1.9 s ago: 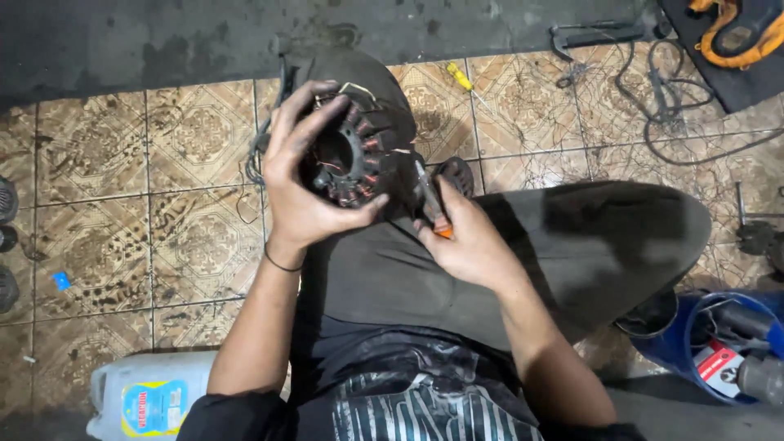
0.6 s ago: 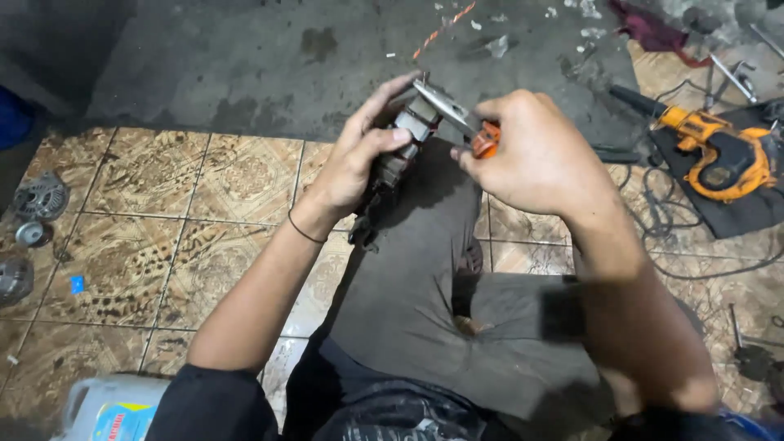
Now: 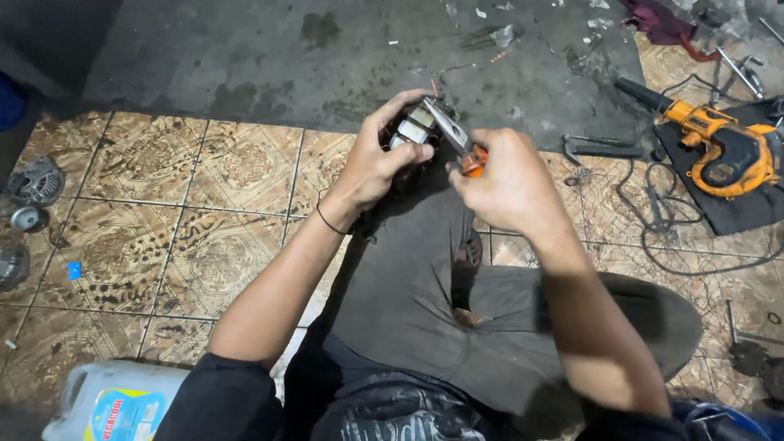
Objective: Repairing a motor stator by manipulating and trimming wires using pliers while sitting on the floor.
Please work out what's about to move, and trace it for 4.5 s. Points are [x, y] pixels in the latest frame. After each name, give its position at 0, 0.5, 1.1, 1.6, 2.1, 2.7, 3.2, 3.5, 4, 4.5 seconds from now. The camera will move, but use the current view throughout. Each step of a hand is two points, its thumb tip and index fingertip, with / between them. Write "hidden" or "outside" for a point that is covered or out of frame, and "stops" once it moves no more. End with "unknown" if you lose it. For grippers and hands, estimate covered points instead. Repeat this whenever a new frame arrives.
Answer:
round motor stator with copper windings: [413, 137] [408, 135] [405, 144] [403, 146] [397, 129] [392, 122] [406, 135] [401, 129] [409, 144] [415, 161]
orange-handled needle-nose pliers: [464, 148] [442, 153] [454, 166] [451, 155] [440, 147] [424, 163] [446, 208] [434, 202] [438, 211] [439, 231]
left hand: [430, 159]/[430, 96] [422, 146]/[426, 91] [430, 159]/[434, 92] [408, 137]/[415, 93] [392, 108]/[383, 81] [381, 95]/[374, 86] [402, 118]/[392, 100] [415, 133]/[397, 103] [428, 152]/[405, 117] [435, 175]/[410, 139]
right hand: [453, 181]/[468, 177] [428, 172]/[435, 174] [438, 192]/[445, 183] [437, 186]/[446, 146] [433, 171]/[444, 141] [409, 183]/[427, 160] [437, 237]/[444, 201] [433, 230]/[441, 190] [428, 238]/[440, 201] [429, 254]/[438, 219]

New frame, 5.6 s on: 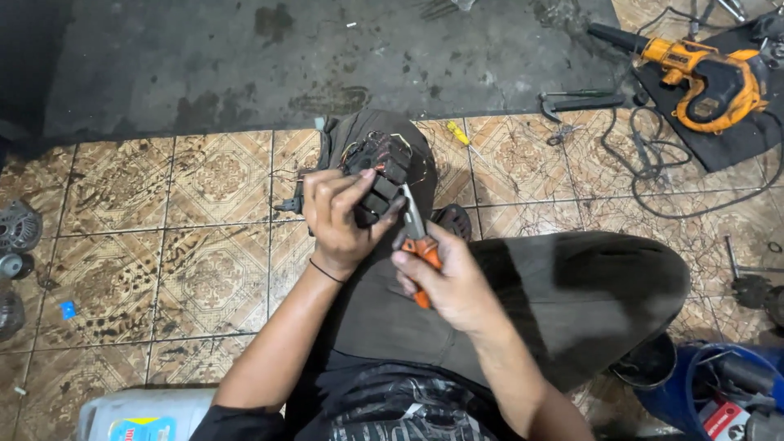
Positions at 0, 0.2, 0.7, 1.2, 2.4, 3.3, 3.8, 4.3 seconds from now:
round motor stator with copper windings: [377, 181] [372, 178] [378, 174] [384, 187] [388, 209] [371, 208] [373, 205] [371, 200]
orange-handled needle-nose pliers: [418, 239] [407, 234] [410, 239] [444, 214] [467, 273] [439, 258] [433, 250] [434, 251]
left hand: [402, 209]/[372, 172] [392, 190]/[362, 156] [397, 187]/[366, 161] [411, 207]/[385, 167] [427, 247]/[405, 165] [408, 231]/[385, 169] [408, 227]/[387, 170] [403, 220]/[385, 167]
right hand: [396, 259]/[397, 244] [380, 247]/[385, 240] [384, 253]/[392, 240] [425, 236]/[427, 215] [441, 287]/[447, 277] [420, 267]/[425, 263] [419, 254]/[424, 251] [422, 257]/[429, 262]

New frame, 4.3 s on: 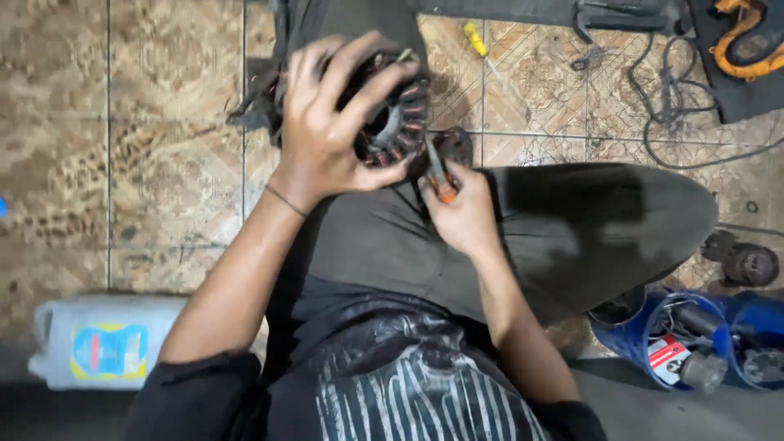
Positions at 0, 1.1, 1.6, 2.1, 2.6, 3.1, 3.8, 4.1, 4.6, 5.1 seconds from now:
round motor stator with copper windings: [382, 113] [379, 118] [383, 104] outside [461, 123] [454, 146] [459, 149] [459, 149] [461, 141] [461, 141]
orange-handled needle-nose pliers: [441, 180] [448, 200] [454, 184] [635, 21] [482, 151] [473, 159] [465, 160] stops
left hand: [421, 144]/[410, 65] [426, 154]/[403, 63] [437, 149]/[402, 26] [592, 14]/outside [464, 150]/[461, 106] [455, 169]/[457, 134] [432, 167]/[459, 127] [430, 167]/[455, 131] [436, 141]/[459, 122] [441, 133]/[453, 124]
right hand: [426, 186]/[434, 193] [433, 230]/[428, 214] [425, 206]/[439, 204] [623, 56]/[636, 72] [479, 156]/[485, 172] [467, 169]/[478, 174] [456, 165]/[463, 177] [453, 168]/[460, 178] [460, 160]/[468, 164] [464, 167]/[471, 170]

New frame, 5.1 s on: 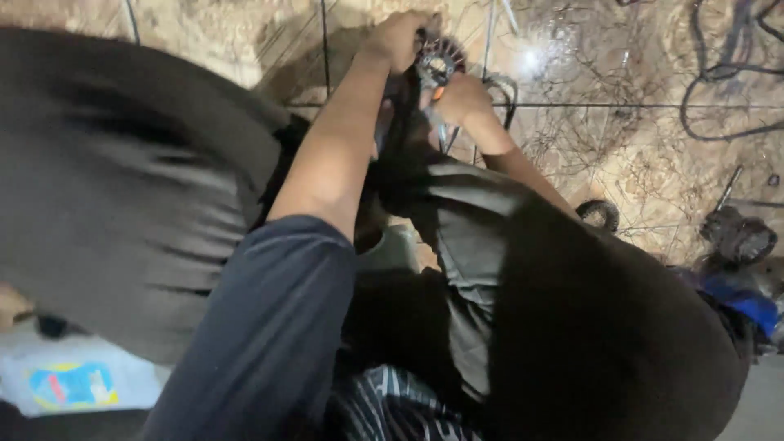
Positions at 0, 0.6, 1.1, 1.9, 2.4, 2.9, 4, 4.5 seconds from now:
round motor stator with copper windings: [439, 61] [434, 61] [441, 57] [432, 82] [449, 87] outside outside outside
orange-handled needle-nose pliers: [437, 91] [438, 98] [458, 95] [477, 112] [488, 132] [773, 45] outside outside
left hand: [410, 46]/[429, 32] [406, 44]/[427, 33] [408, 51]/[438, 33] [445, 49]/[439, 40] [434, 112]/[454, 67] [593, 39]/outside [725, 172]/outside outside
right hand: [439, 105]/[448, 107] [443, 119]/[452, 124] [461, 121]/[464, 119] [469, 130]/[472, 140] [482, 145]/[485, 152] [728, 89]/[729, 112] outside outside

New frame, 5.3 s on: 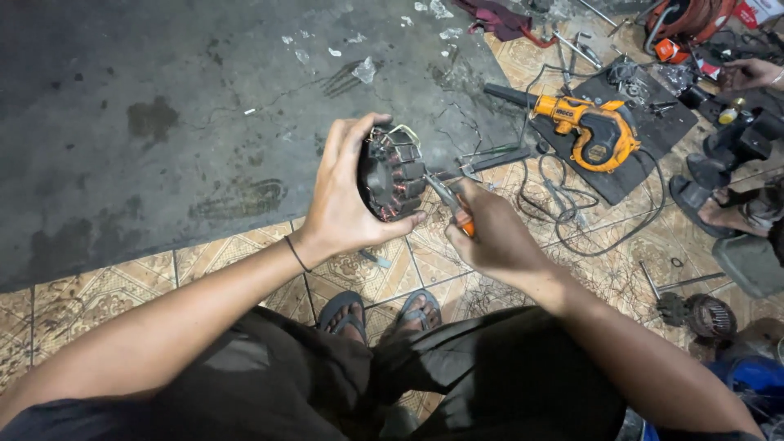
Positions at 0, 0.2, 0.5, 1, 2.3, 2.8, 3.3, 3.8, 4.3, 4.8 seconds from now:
round motor stator with copper windings: [390, 174] [388, 169] [387, 165] [387, 171] [378, 129] [395, 127] [413, 208] [393, 201] [400, 212] [406, 214]
orange-handled needle-nose pliers: [456, 208] [454, 208] [448, 206] [446, 206] [468, 188] [467, 198] [496, 248] [480, 237] [470, 239] [461, 245]
left hand: [421, 213]/[389, 114] [419, 207]/[382, 110] [418, 205]/[384, 113] [419, 210]/[382, 131] [396, 165]/[360, 67] [421, 166]/[368, 63] [449, 239]/[377, 169] [433, 218]/[358, 170] [431, 246]/[370, 174] [425, 263]/[390, 179]
right hand: [456, 227]/[448, 202] [455, 227]/[449, 208] [438, 220]/[437, 218] [429, 224]/[437, 222] [456, 203]/[470, 206] [468, 220]/[463, 201] [508, 272]/[508, 254] [488, 254]/[490, 232] [476, 255]/[484, 241] [477, 273]/[484, 224]

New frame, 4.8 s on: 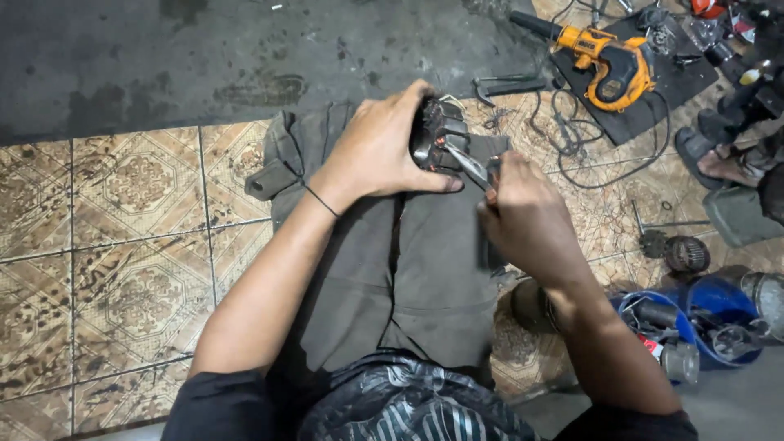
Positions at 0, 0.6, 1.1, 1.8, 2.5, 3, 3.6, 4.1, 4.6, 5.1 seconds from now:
round motor stator with copper windings: [439, 135] [441, 140] [440, 144] [432, 154] stops
orange-handled needle-nose pliers: [483, 176] [491, 195] [500, 209] [537, 175] [499, 192] [491, 178] [512, 214] [510, 225] [482, 189] [481, 189]
left hand: [450, 186]/[428, 96] [449, 188]/[431, 98] [442, 192]/[436, 98] [431, 201]/[438, 106] [439, 198]/[429, 102] [437, 199]/[426, 102] [441, 196]/[425, 105] [436, 199]/[420, 101] [434, 197]/[416, 102] [442, 200]/[419, 101]
right hand: [493, 204]/[508, 157] [485, 223]/[480, 211] [496, 240]/[497, 201] [524, 193]/[543, 199] [505, 222]/[513, 207] [493, 200]/[498, 185] [513, 249]/[511, 247] [510, 256]/[508, 229] [487, 213]/[500, 198] [482, 208]/[487, 208]

